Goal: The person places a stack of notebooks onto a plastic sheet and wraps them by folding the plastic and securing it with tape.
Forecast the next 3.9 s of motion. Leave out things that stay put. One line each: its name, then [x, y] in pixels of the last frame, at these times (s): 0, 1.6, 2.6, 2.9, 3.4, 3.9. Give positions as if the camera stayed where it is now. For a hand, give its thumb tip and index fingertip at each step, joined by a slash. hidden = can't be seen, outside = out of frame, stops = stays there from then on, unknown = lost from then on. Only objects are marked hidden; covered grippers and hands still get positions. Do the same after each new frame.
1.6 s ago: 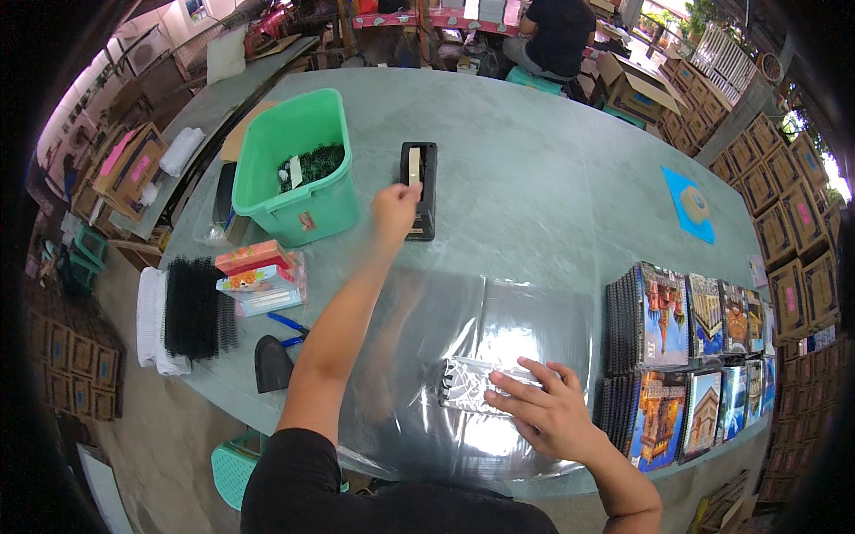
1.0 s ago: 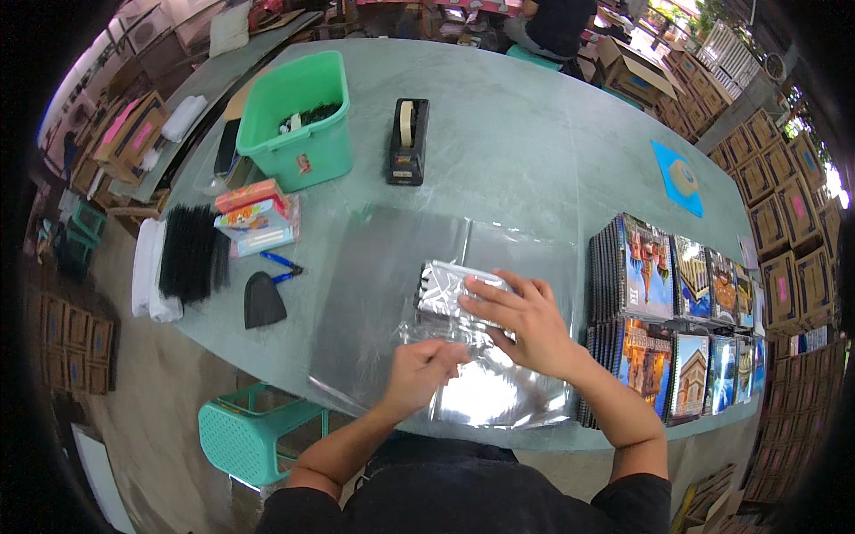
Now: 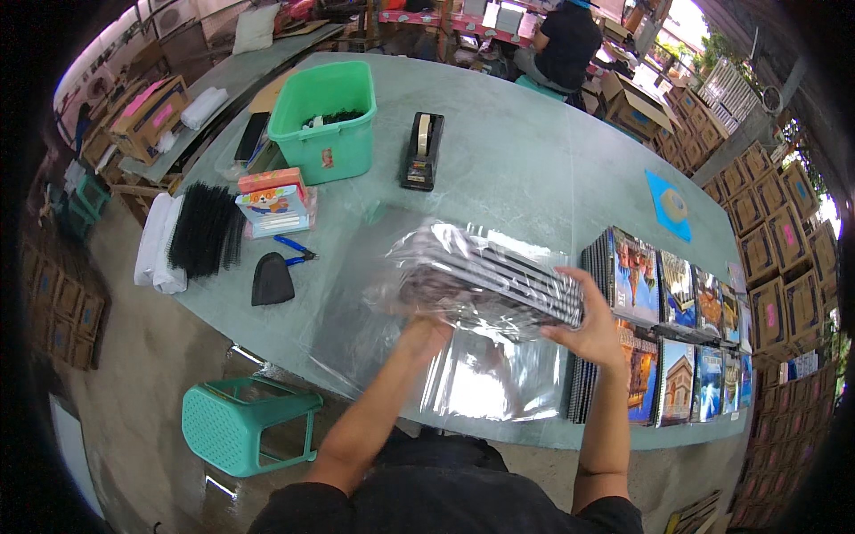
plastic-wrapped notebook bundle with cathedral cover: [488, 284] [502, 315] [497, 303] [496, 305] [492, 301] [481, 305]
left hand: [457, 319]/[456, 292] [482, 301]/[481, 292] [477, 327]/[485, 306] [491, 322]/[494, 249] [480, 294]/[488, 275] [464, 345]/[476, 338]
right hand: [529, 333]/[550, 263] [506, 346]/[504, 317] [493, 352]/[492, 328] [495, 337]/[497, 324] [509, 301]/[512, 286] [505, 341]/[505, 312]

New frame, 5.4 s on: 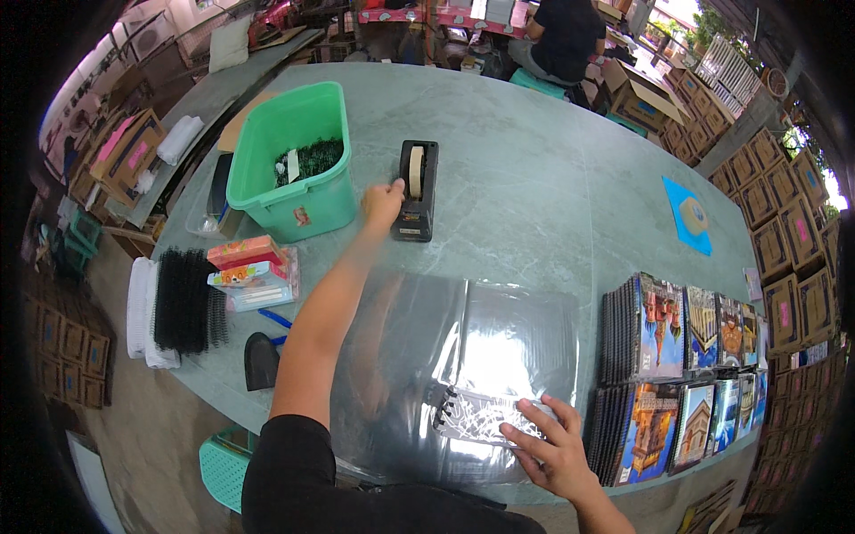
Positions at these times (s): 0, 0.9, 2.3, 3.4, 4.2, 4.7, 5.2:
plastic-wrapped notebook bundle with cathedral cover: [492, 418] [499, 418] [537, 473] [757, 368] [759, 361] [761, 365] [768, 366]
left hand: [405, 180]/[402, 192] [492, 459]/[487, 448] [492, 514]/[489, 476] [732, 419]/[732, 405] [715, 413]/[716, 396] [717, 406]/[718, 390] [678, 331]/[675, 316]
right hand: [518, 453]/[504, 431] [513, 435]/[512, 414] [582, 495]/[541, 479] [755, 379]/[750, 382] [757, 371]/[766, 367] [743, 382]/[756, 361] [760, 357]/[761, 347]

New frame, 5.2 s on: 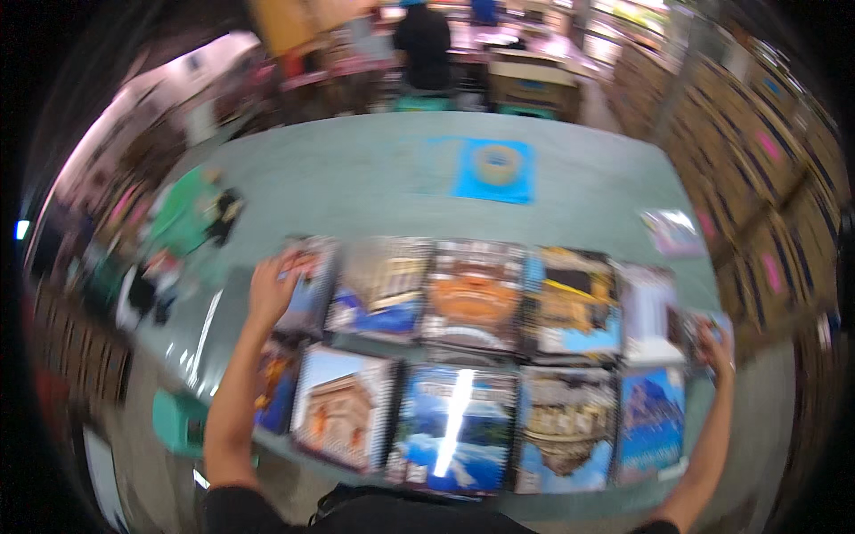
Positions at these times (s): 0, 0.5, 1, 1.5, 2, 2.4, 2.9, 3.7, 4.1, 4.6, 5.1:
stack of spiral notebooks with sepia travel diary cover: hidden hidden [445, 414] [446, 423] [477, 428] [570, 417] [557, 420] [621, 430] [623, 454] [646, 459] [643, 457]
left hand: [287, 288]/[273, 272] [253, 284]/[247, 287] [237, 373]/[226, 367] [325, 411]/[293, 379] [407, 419]/[431, 411] [370, 324]/[379, 309] [518, 296]/[507, 268] [456, 500]/[471, 479] [669, 383]/[655, 367] [582, 313]/[581, 275] [634, 393]/[642, 369]
right hand: [686, 328]/[691, 312] [446, 323]/[445, 301] [461, 416]/[476, 393] [477, 424]/[484, 393] [512, 418]/[513, 393] [607, 420]/[607, 393] [596, 427]/[603, 397] [650, 441]/[652, 411] [674, 439]/[659, 422] [662, 480]/[670, 461] [694, 472]/[674, 450]

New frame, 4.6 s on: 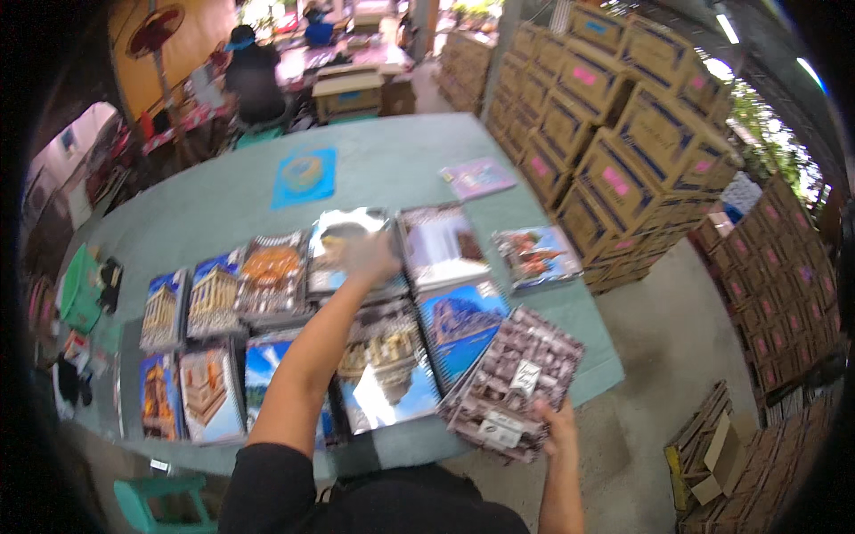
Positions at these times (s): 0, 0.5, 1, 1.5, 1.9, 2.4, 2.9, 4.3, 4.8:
stack of spiral notebooks with sepia travel diary cover: [516, 384] [508, 384] [512, 379] [513, 389] [508, 404] [500, 388] [354, 483] [95, 390] [93, 386]
left hand: [394, 264]/[388, 233] [436, 313]/[441, 290] [356, 390]/[366, 374] [478, 243]/[464, 228] [492, 319]/[495, 296] [447, 305]/[435, 271] [366, 513]/[343, 474] [102, 412]/[93, 382] [106, 411]/[96, 378]
right hand: [541, 401]/[552, 382] [577, 383]/[547, 369] [544, 385]/[542, 365] [538, 412]/[542, 390] [567, 404]/[549, 388] [536, 400]/[540, 377] [430, 468]/[423, 441] [98, 405]/[107, 366] [97, 402]/[104, 366]

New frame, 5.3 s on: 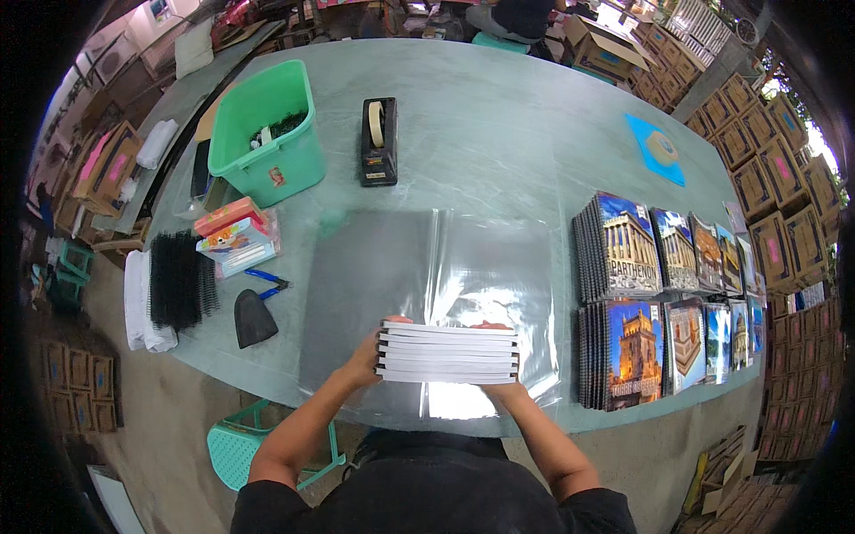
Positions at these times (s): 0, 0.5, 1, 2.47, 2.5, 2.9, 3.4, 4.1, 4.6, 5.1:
stack of spiral notebooks with sepia travel diary cover: [448, 354] [427, 314] stops
clear plastic wrapping sheet: [433, 307] [433, 307] [433, 307] [449, 322] [447, 322] [423, 319] [414, 312] [423, 300] [406, 308] [417, 312]
left hand: [408, 359]/[408, 327] [405, 385]/[405, 349] [403, 365]/[404, 347] [506, 383]/[498, 379] [506, 385]/[499, 381] [412, 285]/[398, 264] [449, 283]/[438, 243] [452, 230]/[450, 220] [358, 280]/[358, 269] [416, 308]/[408, 308]
right hand: [457, 367]/[482, 326] [446, 361]/[463, 340] [447, 343]/[469, 346] [553, 355]/[526, 357] [549, 341]/[525, 341] [493, 317]/[502, 326] [413, 334]/[425, 333] [398, 353]/[418, 312] [426, 324]/[419, 298] [430, 350]/[430, 270]

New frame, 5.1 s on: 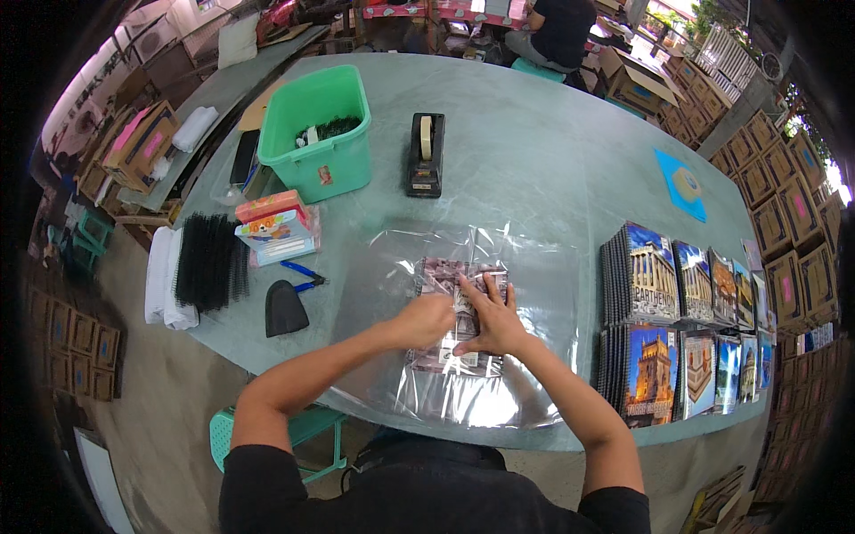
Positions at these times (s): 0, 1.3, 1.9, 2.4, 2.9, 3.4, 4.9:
stack of spiral notebooks with sepia travel diary cover: [460, 318] [460, 318] [460, 318] [460, 318] [460, 318] [469, 324] [497, 304]
clear plastic wrapping sheet: [452, 320] [469, 320] [469, 319] [471, 319] [468, 322] [468, 321] [497, 304]
left hand: [451, 316]/[442, 316] [454, 324]/[450, 328] [474, 237]/[473, 235] [424, 160]/[422, 171] [480, 313]/[466, 307] [449, 301]/[426, 285] [446, 315]/[444, 248]
right hand: [458, 358]/[466, 282] [484, 340]/[481, 325] [471, 355]/[476, 319] [475, 356]/[485, 316] [470, 356]/[485, 313] [494, 325]/[528, 306] [575, 305]/[570, 246]

